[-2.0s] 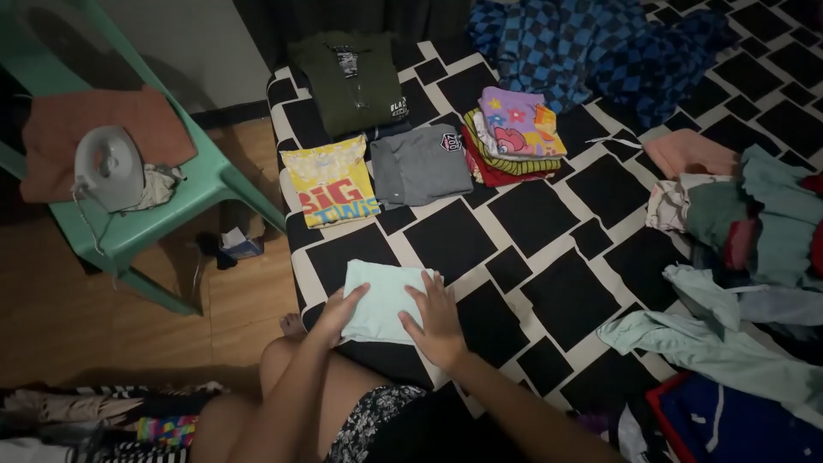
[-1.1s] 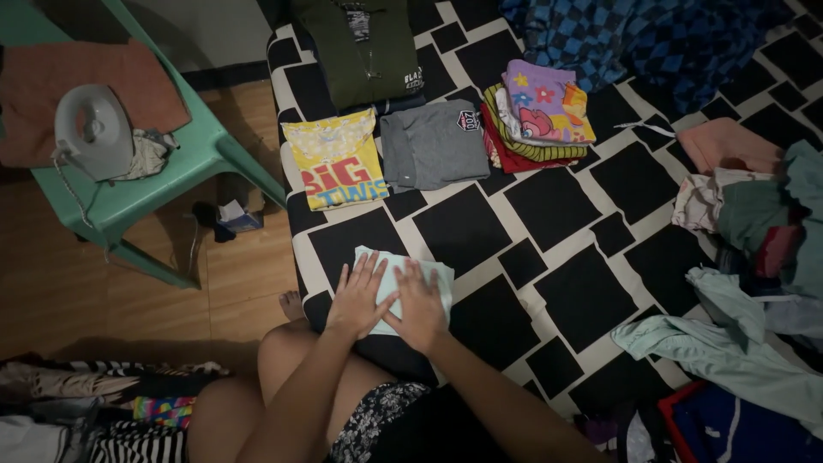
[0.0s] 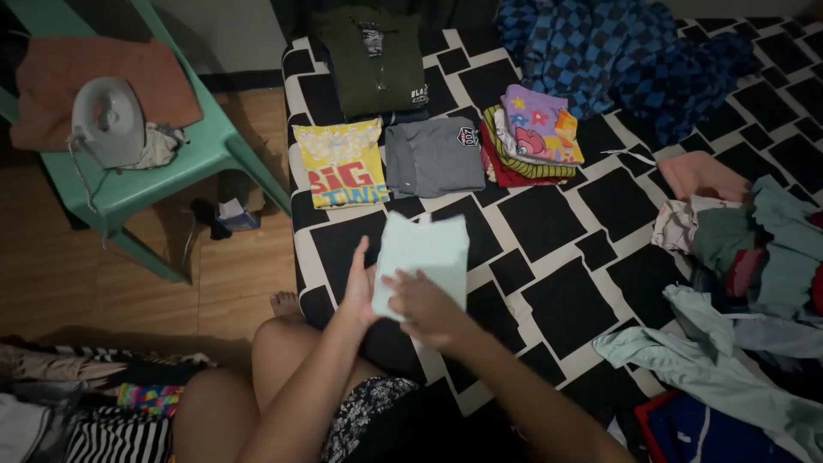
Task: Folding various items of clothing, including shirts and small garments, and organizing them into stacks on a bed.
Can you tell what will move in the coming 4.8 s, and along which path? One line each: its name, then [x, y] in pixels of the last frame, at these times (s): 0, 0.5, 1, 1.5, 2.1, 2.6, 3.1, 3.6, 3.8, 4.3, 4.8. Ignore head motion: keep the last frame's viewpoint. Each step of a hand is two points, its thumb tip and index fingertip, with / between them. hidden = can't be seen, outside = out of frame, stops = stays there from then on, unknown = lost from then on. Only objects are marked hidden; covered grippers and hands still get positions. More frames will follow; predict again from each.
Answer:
folded mint green shirt: [422, 264] [405, 303] [393, 277] [346, 154] [347, 146] [355, 146] [351, 157] stops
mint green pants: [714, 367] [714, 367] [714, 367] [714, 367] [714, 367] [714, 367] [714, 367] [696, 370] [584, 320] [518, 313] [513, 311]
left hand: [357, 241]/[406, 250] [372, 269]/[385, 276] [374, 249]/[376, 253] [316, 137]/[319, 140] [318, 136]/[311, 134] [358, 143]/[356, 126] [386, 224]/[381, 188] [480, 320]/[491, 288] [516, 340]/[506, 282] [414, 298]/[416, 301] [429, 334]/[426, 314]
right hand: [403, 325]/[395, 307] [400, 346]/[406, 309] [421, 295]/[421, 289] [374, 178]/[380, 165] [376, 173]/[391, 155] [329, 190]/[355, 152] [474, 332]/[470, 312] [642, 336]/[650, 319] [538, 315]/[553, 285] [463, 344]/[468, 313] [498, 309]/[502, 300]

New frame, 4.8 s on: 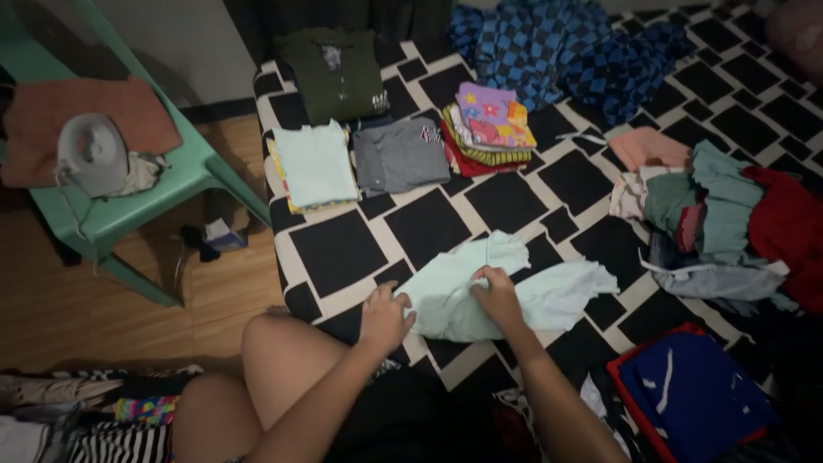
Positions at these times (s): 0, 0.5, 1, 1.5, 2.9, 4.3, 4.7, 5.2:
mint green pants: [495, 293] [488, 284] [472, 285] [437, 296] [425, 308] [397, 261] [394, 293] [367, 277]
left hand: [410, 319]/[405, 301] [461, 298]/[458, 279] [421, 284]/[434, 286] [401, 267]/[404, 262] [393, 261]/[423, 260] [393, 256]/[403, 233] [386, 271]/[413, 267] [338, 239]/[377, 239]
right hand: [474, 288]/[477, 279] [453, 284]/[459, 285] [488, 272]/[475, 263] [478, 265]/[453, 262] [440, 276]/[434, 264] [433, 261]/[422, 254] [384, 308]/[379, 288] [418, 264]/[401, 261]

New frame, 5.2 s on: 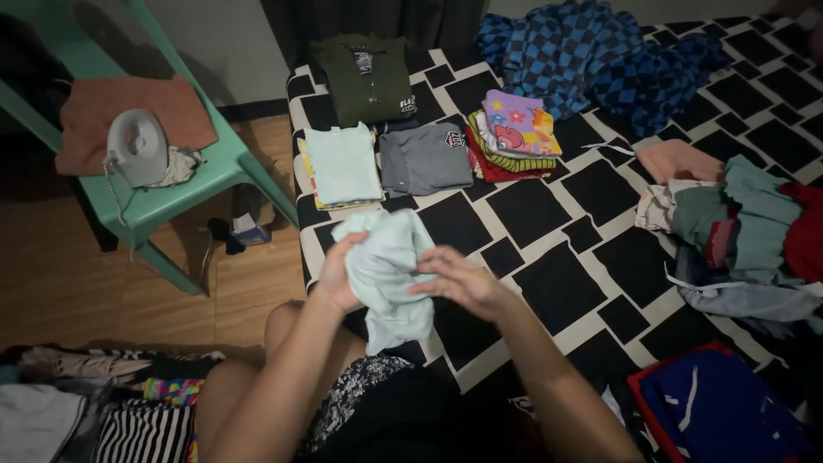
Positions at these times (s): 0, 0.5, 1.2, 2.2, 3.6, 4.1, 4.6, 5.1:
mint green pants: [388, 273] [397, 255] [439, 249] [434, 238] [460, 251] [458, 269] [416, 282] [435, 253]
left hand: [364, 233]/[401, 235] [357, 217]/[377, 219] [401, 260]/[399, 268] [377, 248]/[375, 237] [422, 289]/[422, 282] [444, 301]/[425, 282] [377, 246]/[411, 244] [350, 201]/[376, 203]
right hand: [439, 263]/[422, 258] [475, 237]/[468, 228] [464, 253]/[476, 233] [424, 247]/[417, 242] [452, 251]/[447, 252] [478, 241]/[453, 243] [418, 286]/[404, 280] [543, 230]/[544, 230]

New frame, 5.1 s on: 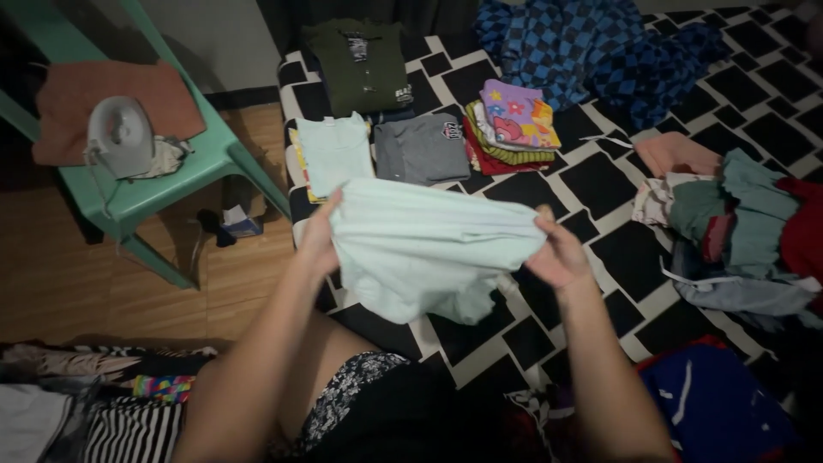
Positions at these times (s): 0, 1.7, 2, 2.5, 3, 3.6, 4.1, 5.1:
mint green pants: [431, 244] [498, 179] [441, 193] [452, 221] [467, 221] [511, 223] [481, 147] [506, 195]
left hand: [343, 192]/[369, 193] [314, 65]/[349, 53] [365, 138]/[376, 144] [392, 261]/[385, 262] [413, 236]/[403, 233] [442, 259]/[448, 224] [370, 101]/[360, 70] [398, 132]/[402, 125]
right hand: [540, 220]/[540, 220] [767, 89]/[805, 47] [590, 133]/[595, 123] [469, 352]/[487, 341] [515, 275]/[531, 247] [569, 118]/[557, 90] [656, 92]/[641, 83] [610, 117]/[623, 106]

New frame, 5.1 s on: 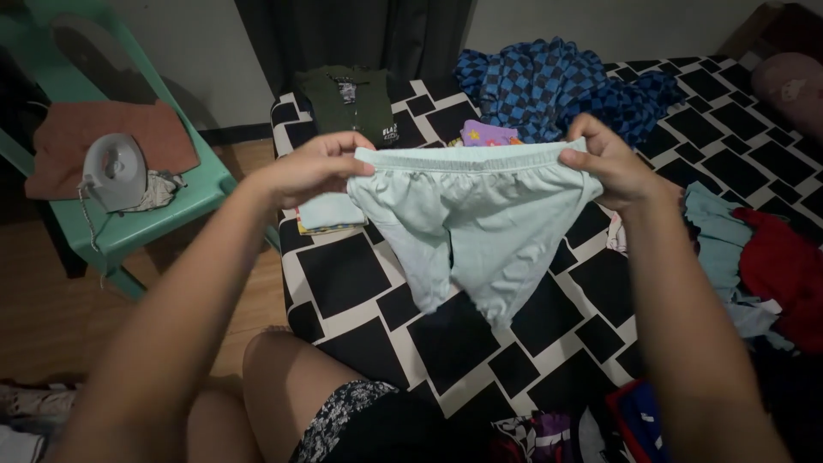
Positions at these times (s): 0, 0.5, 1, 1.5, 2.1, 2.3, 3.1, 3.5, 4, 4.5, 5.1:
mint green pants: [473, 219] [461, 241] [454, 253] [474, 255] [489, 238] [450, 240] [371, 210] [390, 212] [455, 305] stops
left hand: [373, 165]/[377, 159] [455, 182]/[450, 182] [444, 230]/[437, 203] [420, 216]/[403, 231] [428, 251]/[445, 255] [383, 222]/[389, 215] [297, 207]/[292, 205] [350, 260]/[342, 248] [452, 357]/[450, 338] [383, 318]/[363, 306] [388, 290]/[356, 270]
right hand: [559, 149]/[570, 140] [453, 189]/[476, 167] [483, 205]/[480, 186] [488, 203]/[483, 186] [497, 198]/[490, 182] [481, 190]/[479, 171] [411, 130]/[414, 114] [483, 180]/[473, 164] [559, 307]/[552, 305] [445, 309]/[457, 285] [482, 279]/[495, 262]

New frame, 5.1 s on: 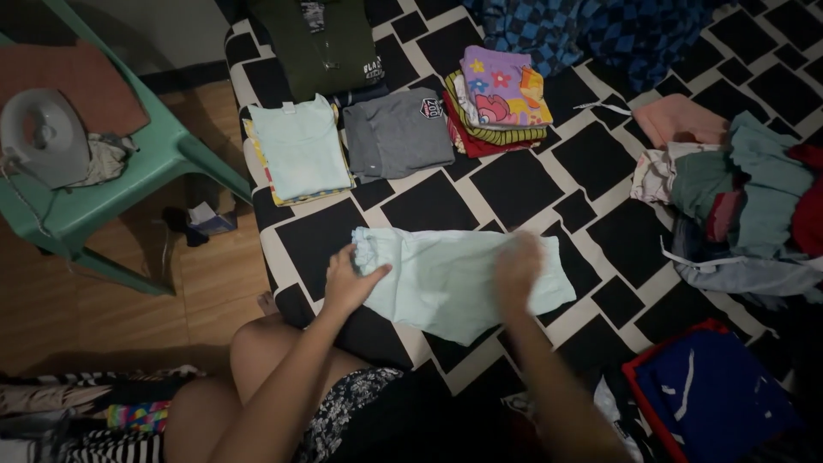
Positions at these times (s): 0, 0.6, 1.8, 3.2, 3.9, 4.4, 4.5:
mint green pants: [460, 279] [462, 274] [459, 263] [467, 253] [465, 264] [457, 260] [458, 261]
left hand: [388, 268]/[350, 243] [370, 267]/[367, 253] [376, 229]/[372, 229] [386, 296]/[373, 276] [372, 298]/[364, 288] [425, 273]/[424, 247] [425, 272]/[410, 240]
right hand: [494, 252]/[511, 232] [569, 260]/[573, 251] [538, 216]/[558, 213] [438, 241]/[434, 237] [370, 295]/[374, 283] [446, 282]/[456, 252] [463, 290]/[481, 256]

